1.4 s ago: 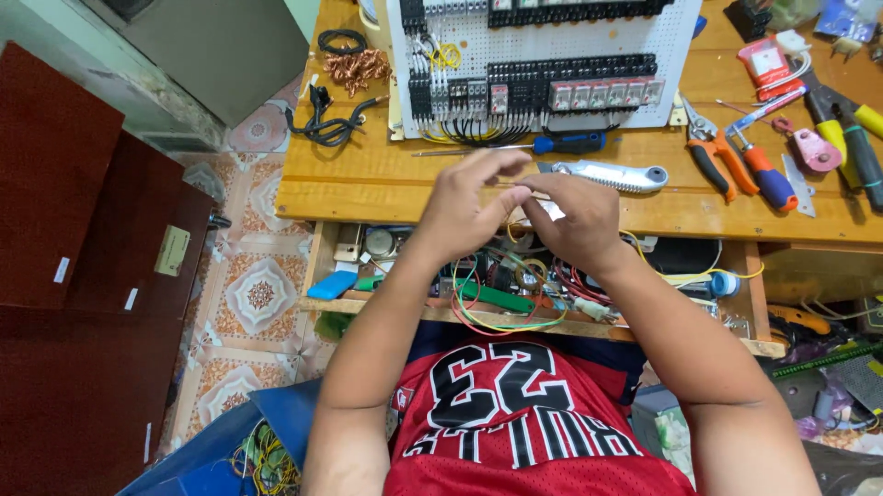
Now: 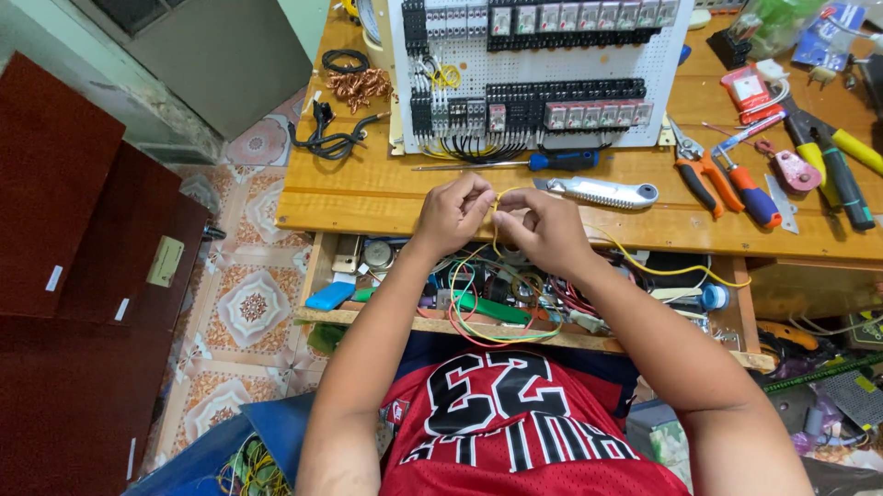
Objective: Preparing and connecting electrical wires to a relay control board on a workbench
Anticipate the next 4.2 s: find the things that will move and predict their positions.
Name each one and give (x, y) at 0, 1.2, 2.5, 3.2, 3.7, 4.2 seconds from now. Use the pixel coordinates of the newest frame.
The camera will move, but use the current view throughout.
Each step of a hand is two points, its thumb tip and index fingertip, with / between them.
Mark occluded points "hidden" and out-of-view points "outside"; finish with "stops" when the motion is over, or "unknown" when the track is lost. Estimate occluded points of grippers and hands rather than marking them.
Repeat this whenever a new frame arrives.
long yellow wire: (517, 192) (499, 222) (597, 255) (516, 209) (536, 197) (520, 208)
left hand: (491, 195)/(489, 197) (485, 194)/(480, 197) (470, 178)/(467, 184) (467, 178)/(464, 183) (426, 208)/(431, 204) (521, 217)/(510, 175)
right hand: (496, 215)/(498, 200) (501, 237)/(514, 246) (653, 292)/(667, 309) (511, 237)/(514, 194) (523, 198)/(518, 192) (488, 205)/(491, 204)

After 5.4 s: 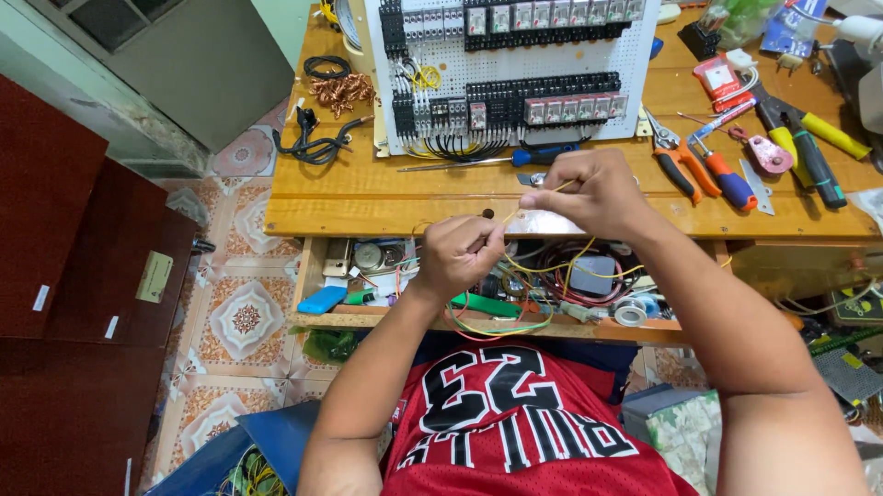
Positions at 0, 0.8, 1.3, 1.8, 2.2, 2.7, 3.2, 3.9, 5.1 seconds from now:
long yellow wire: (517, 212) (546, 211) (539, 213) (535, 247) (512, 263) (520, 255) (534, 208) (527, 205) (501, 200)
left hand: (506, 226)/(497, 244) (499, 252)/(492, 264) (491, 247)/(480, 259) (490, 245)/(480, 255) (476, 239)/(462, 255) (480, 236)/(479, 235) (486, 212)/(481, 215) (374, 207)/(377, 208) (499, 206)/(497, 184)
right hand: (522, 200)/(542, 204) (581, 178)/(597, 179) (573, 201)/(587, 196) (538, 221)/(528, 201) (477, 264)/(459, 257) (493, 245)/(482, 243) (480, 281)/(477, 234) (555, 199)/(550, 194) (507, 191)/(504, 184)

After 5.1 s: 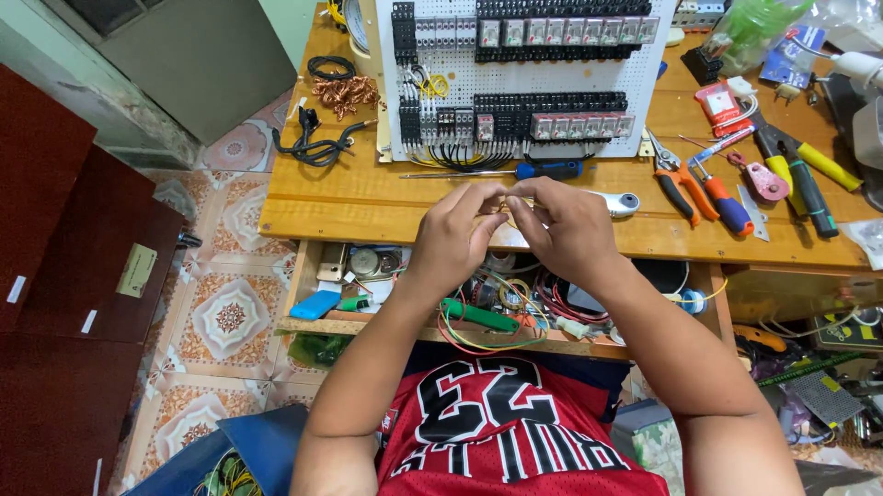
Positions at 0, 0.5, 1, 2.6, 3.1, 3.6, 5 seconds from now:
long yellow wire: (508, 209) (508, 221) (513, 210) (514, 244) (505, 248) (428, 236) (624, 233)
left hand: (505, 215)/(505, 193) (501, 210)/(496, 215) (489, 205)/(494, 203) (408, 226)/(413, 225) (411, 218)/(410, 216) (401, 219)/(399, 218) (503, 205)/(497, 204)
right hand: (514, 200)/(511, 193) (513, 199)/(511, 193) (497, 206)/(501, 201) (675, 108)/(687, 109) unknown

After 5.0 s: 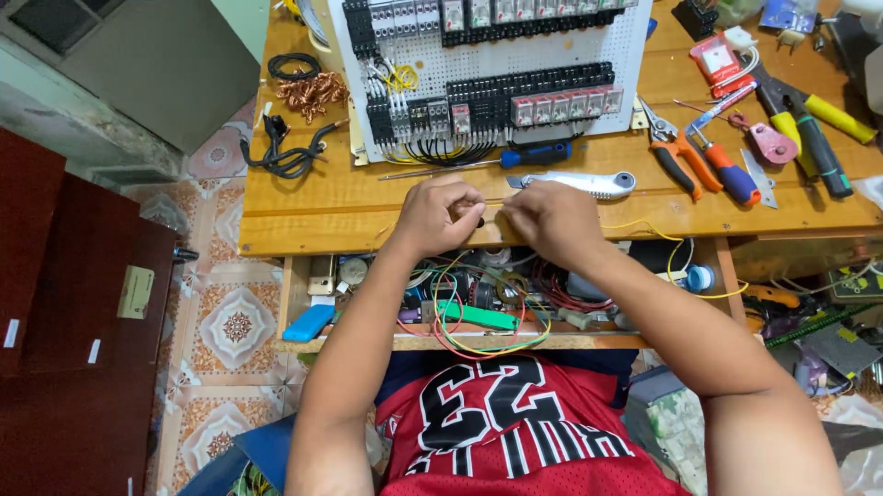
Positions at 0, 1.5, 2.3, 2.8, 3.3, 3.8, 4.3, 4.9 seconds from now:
long yellow wire: (614, 227) (531, 203) (467, 205) (472, 203) (476, 203) (460, 204) stops
silver utility knife: (577, 183) (556, 180) (493, 205) (498, 214) (496, 218) (490, 204) (472, 205) (472, 206)
left hand: (483, 209)/(478, 208) (458, 206)/(457, 203) (456, 207)/(451, 205) (453, 208)/(451, 205) (453, 205)/(455, 202) (445, 207)/(444, 205) stops
right hand: (509, 210)/(509, 209) (550, 187)/(551, 166) (494, 211)/(490, 205) (499, 222)/(504, 212) (500, 229)/(502, 215) (490, 215)/(477, 197) (482, 211)/(472, 203) (484, 208)/(474, 204)

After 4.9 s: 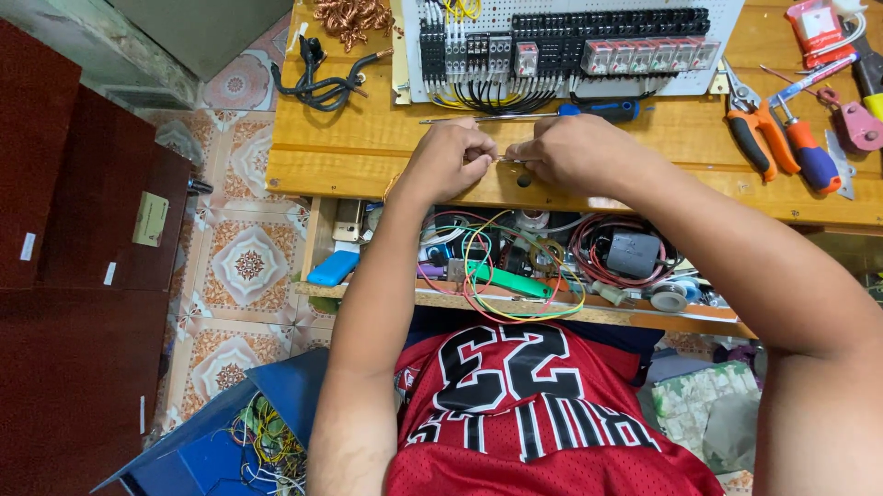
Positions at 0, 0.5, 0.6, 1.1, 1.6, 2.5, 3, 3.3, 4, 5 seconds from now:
long yellow wire: (501, 160) (505, 159) (504, 160) (504, 158) (505, 157) (513, 159) (515, 159) (518, 158) stops
silver utility knife: (517, 163) (519, 159) (519, 160) (523, 159) (523, 158) (528, 159) (531, 160) (535, 160) (544, 159) (552, 159)
right hand: (532, 166)/(519, 161) (535, 165)/(522, 159) (536, 165)/(522, 159) (536, 162)/(523, 159) (537, 163)/(521, 158) (548, 165)/(532, 159) (550, 165)/(534, 160) (554, 164)/(539, 160) (558, 169)/(548, 160) (569, 168)/(556, 161)

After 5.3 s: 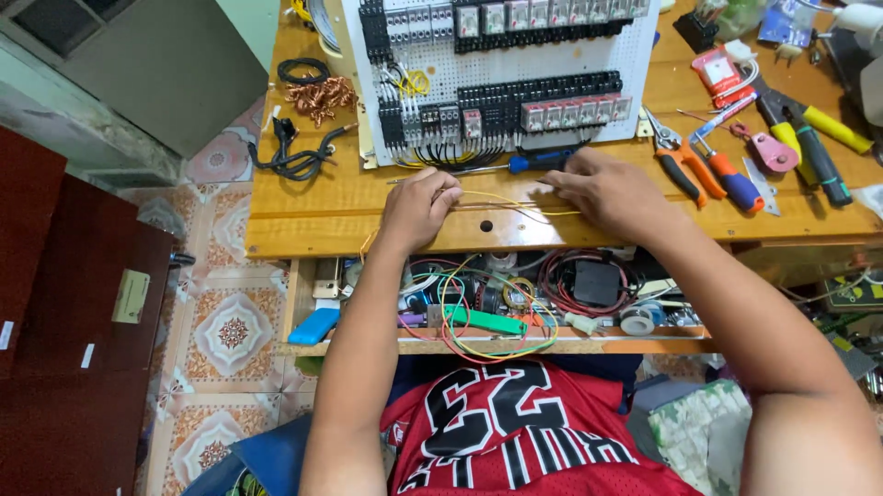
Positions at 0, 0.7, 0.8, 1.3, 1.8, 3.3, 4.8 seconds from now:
long yellow wire: (517, 205) (498, 205) (492, 211) (594, 216) (596, 215) (498, 206) (535, 176)
silver utility knife: (549, 189) (613, 206) stops
left hand: (460, 193)/(459, 192) (480, 195)/(488, 205) (484, 202)/(493, 211) (491, 219)/(503, 226) (502, 234)/(490, 226) (439, 164)/(419, 183) (483, 197)/(482, 191)
right hand: (561, 192)/(548, 183) (503, 221)/(514, 225) (499, 216)/(507, 220) (497, 229)/(505, 228) (502, 228)/(509, 235) (498, 232)/(494, 233) (487, 201)/(490, 197)

